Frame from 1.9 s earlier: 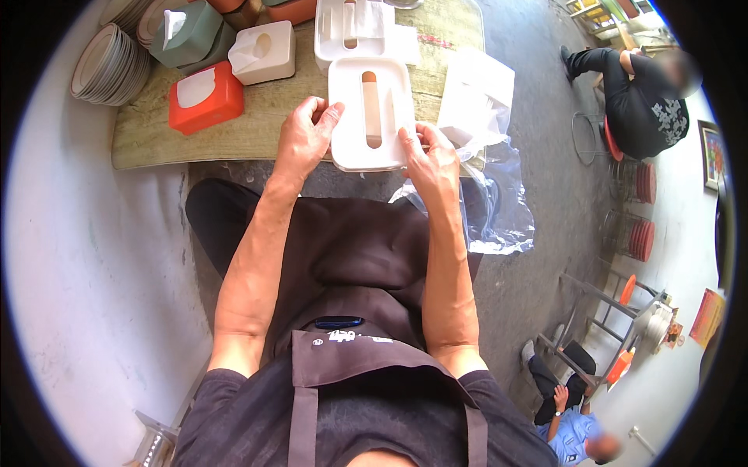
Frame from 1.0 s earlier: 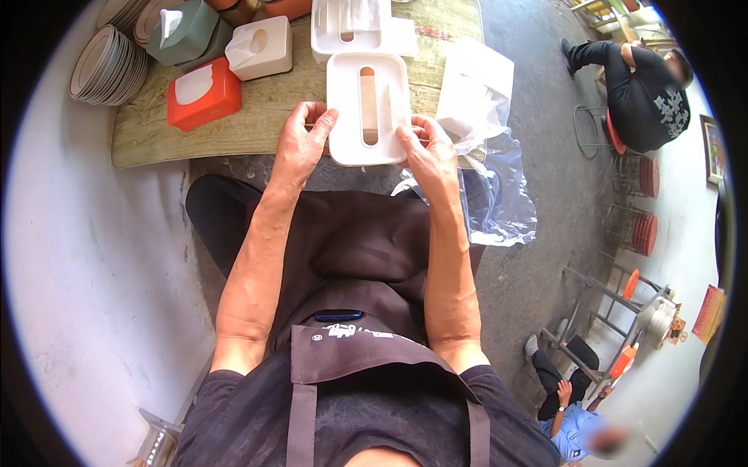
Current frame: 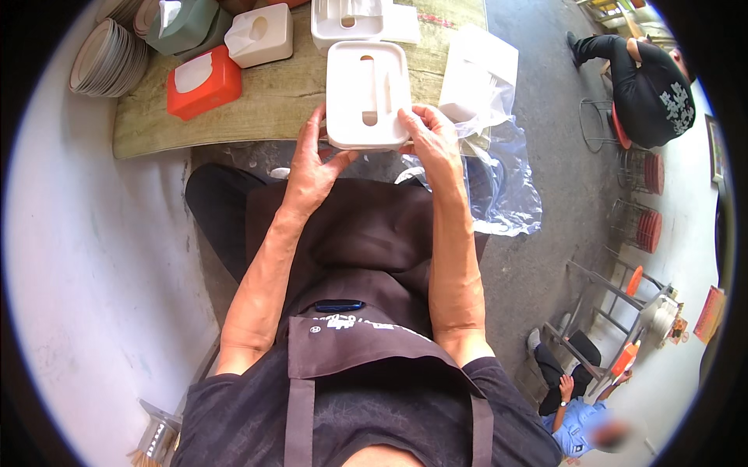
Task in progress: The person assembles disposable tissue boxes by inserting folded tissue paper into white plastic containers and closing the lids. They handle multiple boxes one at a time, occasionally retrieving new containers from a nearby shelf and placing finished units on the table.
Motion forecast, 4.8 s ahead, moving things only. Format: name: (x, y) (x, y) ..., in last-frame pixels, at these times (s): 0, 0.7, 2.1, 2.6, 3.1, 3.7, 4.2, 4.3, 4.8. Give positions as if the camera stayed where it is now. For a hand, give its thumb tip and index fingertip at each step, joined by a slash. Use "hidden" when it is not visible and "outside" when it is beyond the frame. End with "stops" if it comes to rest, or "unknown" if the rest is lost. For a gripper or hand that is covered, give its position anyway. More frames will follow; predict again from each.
white plastic tissue box with slotted lid: (368, 95) (369, 93) (368, 94) (368, 102) (341, 97) (348, 91) stops
left hand: (358, 149)/(329, 105) (355, 148)/(337, 112) (351, 112)/(334, 88) (358, 93)/(345, 73) (308, 100)/(293, 75) (334, 131)/(337, 93) (339, 130)/(338, 94) (340, 129)/(338, 93) (343, 128)/(339, 88)
right hand: (402, 109)/(400, 112) (400, 109)/(401, 105) (391, 120)/(407, 107) (402, 123)/(406, 106) (369, 73)/(362, 58) (356, 125)/(358, 91) stops

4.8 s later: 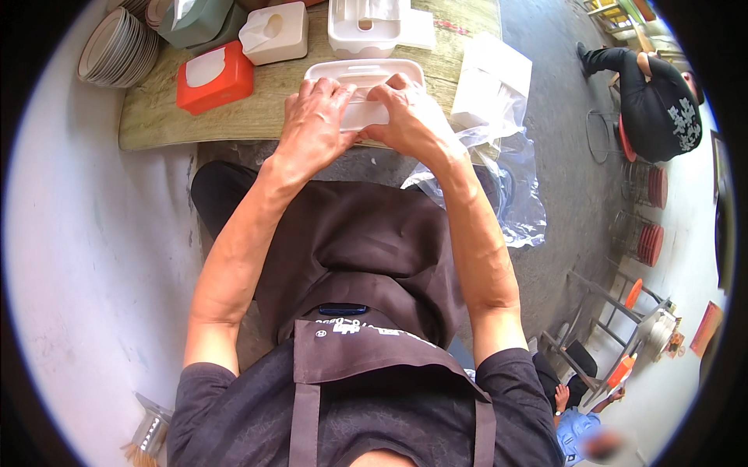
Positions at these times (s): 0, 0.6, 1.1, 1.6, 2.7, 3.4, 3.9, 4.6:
left hand: (355, 131)/(354, 91) (353, 133)/(354, 98) (352, 134)/(355, 99) (351, 133)/(356, 98) (352, 98)/(352, 82) (351, 99)/(354, 79) (355, 99)/(357, 82) (352, 107)/(355, 83)
right hand: (368, 131)/(374, 96) (368, 131)/(373, 94) (373, 113)/(377, 95) (374, 115)/(377, 99) (387, 91)/(386, 84) (385, 105)/(383, 95) (385, 99)/(384, 86) (384, 107)/(384, 94)

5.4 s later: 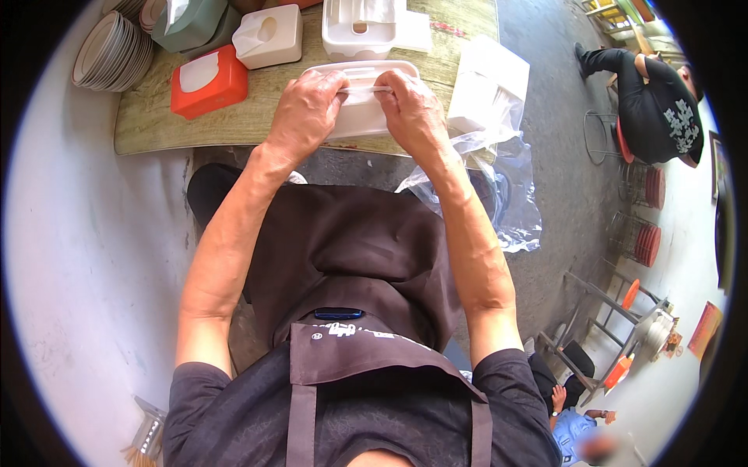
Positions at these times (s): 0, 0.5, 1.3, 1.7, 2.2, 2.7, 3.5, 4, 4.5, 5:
left hand: (341, 95)/(343, 86) (345, 99)/(348, 79) (332, 46)/(320, 16) (355, 38)/(346, 4) (354, 40)/(356, 12) (351, 40)/(349, 11) (338, 36)/(322, 28) (336, 35)/(326, 33) (338, 38)/(327, 30) (329, 10)/outside
right hand: (381, 92)/(382, 85) (383, 90)/(385, 80) (416, 44)/(430, 33) (398, 11)/(402, 10) (395, 2)/(395, 0) (399, 25)/(399, 23) (394, 40)/(393, 36) (396, 38)/(396, 35) (398, 35)/(398, 32) (390, 46)/(405, 54)

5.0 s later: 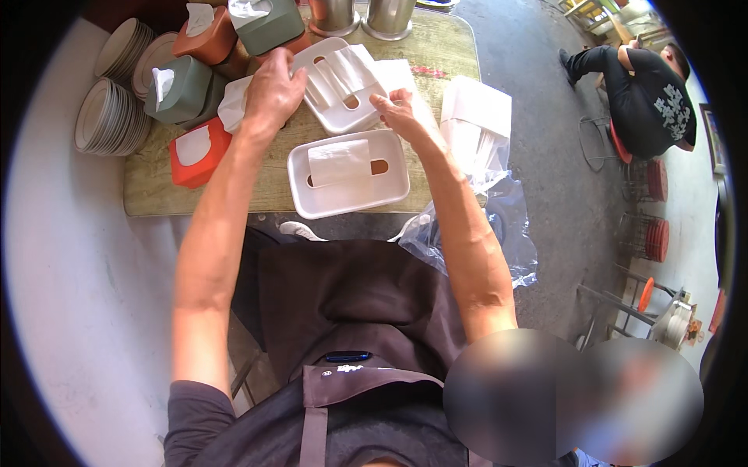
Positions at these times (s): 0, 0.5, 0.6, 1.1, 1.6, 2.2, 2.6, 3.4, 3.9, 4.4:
left hand: (307, 73)/(289, 62) (324, 78)/(302, 66) (324, 79)/(306, 70) (326, 85)/(311, 77) (325, 89)/(312, 78) (328, 92)/(311, 82) (330, 90)/(314, 82) (325, 111)/(298, 63) (324, 112)/(305, 65) (320, 130)/(289, 94)
right hand: (371, 99)/(388, 103) (367, 97)/(389, 94) (363, 97)/(389, 94) (357, 96)/(388, 92) (361, 98)/(381, 96) (361, 101)/(378, 92) (362, 100)/(385, 86) (362, 56)/(376, 36) (362, 63)/(375, 47) (354, 56)/(361, 51)

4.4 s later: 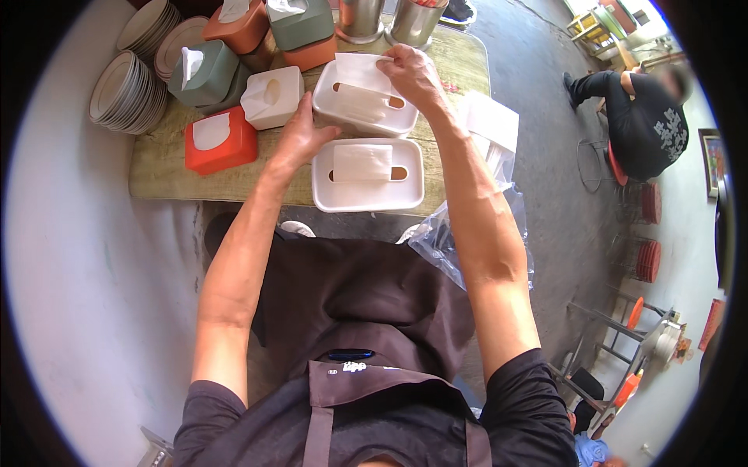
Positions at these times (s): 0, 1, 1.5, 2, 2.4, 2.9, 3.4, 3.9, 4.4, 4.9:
white plastic tissue box with slotted lid: (367, 174) (367, 174) (367, 174) (367, 174) (367, 174) (367, 174) (365, 172) (362, 161) (357, 151) (358, 151)
left hand: (338, 130)/(311, 92) (329, 127)/(318, 95) (338, 124)/(321, 95) (337, 123)/(319, 93) (340, 123)/(321, 94) (324, 124)/(313, 112) (307, 175)/(319, 172) (303, 153)/(316, 151) (299, 177)/(301, 161) (300, 177)/(300, 160)
right hand: (379, 63)/(385, 60) (377, 61)/(381, 62) (386, 61)/(385, 58) (392, 60)/(391, 60) (435, 74)/(436, 70) (411, 104)/(405, 108) (408, 161)/(403, 167) (411, 158)/(398, 160) (396, 188)/(398, 170) (395, 190)/(400, 171)

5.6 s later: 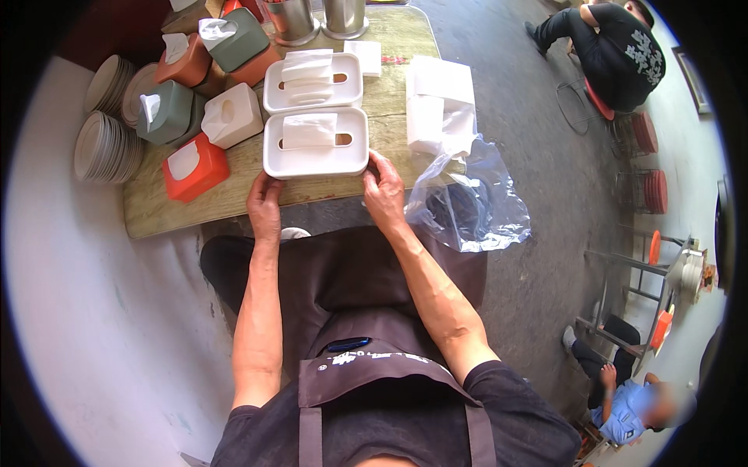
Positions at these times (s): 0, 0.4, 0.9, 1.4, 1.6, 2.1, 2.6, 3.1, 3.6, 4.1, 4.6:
white plastic tissue box with slotted lid: (316, 142) (315, 142) (312, 145) (312, 145) (312, 145) (312, 145) (321, 156) (319, 142) (296, 124) (273, 110) (270, 113)
white plastic tissue box with slotted lid: (312, 82) (312, 82) (312, 82) (308, 60) (304, 77) (313, 125) (315, 106) (303, 92) (280, 77) (271, 72) (264, 74)
left hand: (275, 182)/(272, 167) (277, 183)/(275, 167) (254, 109)/(258, 105) (254, 75)/(259, 73) (238, 103)/(244, 93) (237, 162)/(249, 151) (258, 134)/(267, 120) (271, 133)/(282, 120) (239, 121)/(253, 114) (227, 112)/(233, 107) (253, 136)/(233, 119)
right hand: (368, 170)/(367, 153) (371, 169)/(368, 151) (377, 93)/(373, 96) (364, 62)/(361, 65) (366, 82)/(368, 83) (397, 139)/(384, 139) (371, 159)/(360, 157) (365, 115)/(358, 115) (336, 102)/(333, 100) (293, 87)/(305, 84) (299, 95)/(312, 89)

